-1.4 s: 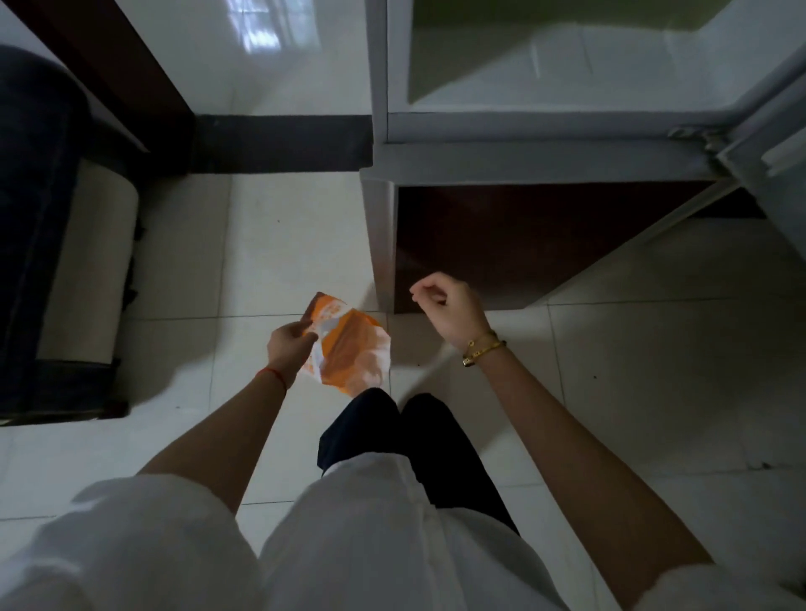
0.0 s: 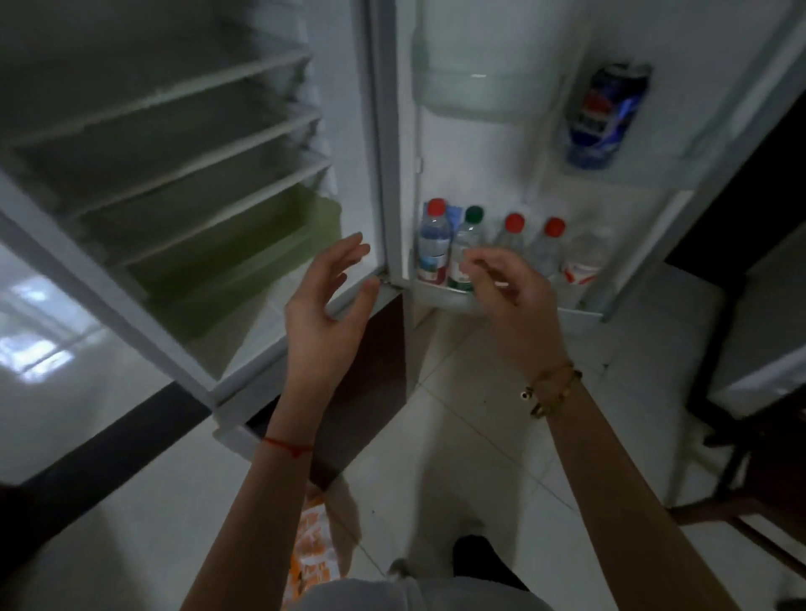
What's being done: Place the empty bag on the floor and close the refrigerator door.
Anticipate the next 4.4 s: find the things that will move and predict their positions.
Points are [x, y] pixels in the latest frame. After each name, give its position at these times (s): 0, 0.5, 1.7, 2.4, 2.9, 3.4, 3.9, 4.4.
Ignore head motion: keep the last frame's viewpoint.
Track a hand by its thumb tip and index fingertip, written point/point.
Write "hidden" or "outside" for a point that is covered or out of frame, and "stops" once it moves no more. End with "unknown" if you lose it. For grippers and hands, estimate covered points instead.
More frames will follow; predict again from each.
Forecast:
upper refrigerator door: [573, 145] [573, 145] [625, 70] [666, 84] [726, 160] [589, 247] [377, 177] [208, 68]
left hand: [372, 281]/[361, 242] [596, 194]/[596, 147] [763, 163]/[750, 119] outside outside [683, 451]/[650, 364] [319, 465]/[196, 405] [76, 366]/outside
right hand: [471, 266]/[466, 255] [693, 198]/[698, 171] [782, 105]/outside outside outside [699, 398]/[680, 352] [334, 437]/[279, 374] [109, 361]/[39, 277]

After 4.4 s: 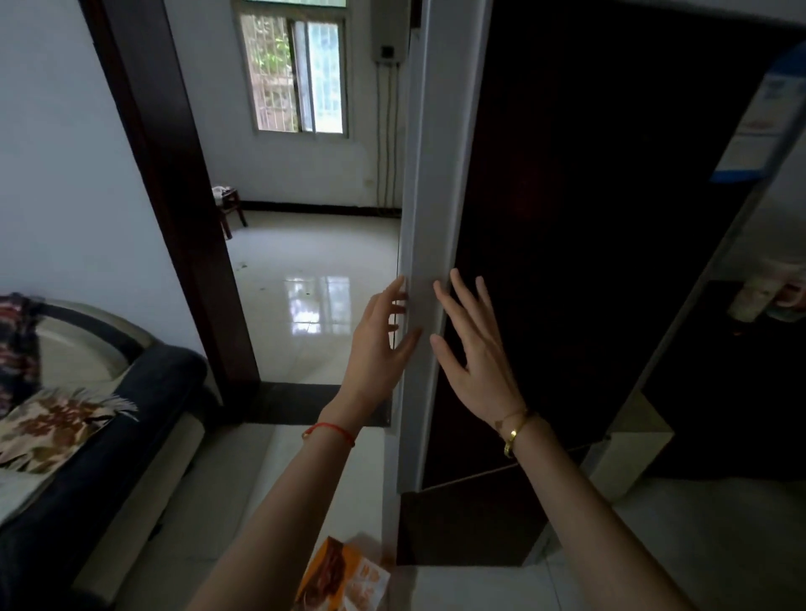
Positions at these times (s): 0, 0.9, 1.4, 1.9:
upper refrigerator door: [579, 233] [531, 211] [522, 216] [529, 224]
left hand: [419, 327]/[401, 275] [399, 269]/[368, 230] [400, 265]/[358, 227] [387, 264]/[372, 235]
right hand: [436, 334]/[443, 283] [410, 283]/[419, 244] stops

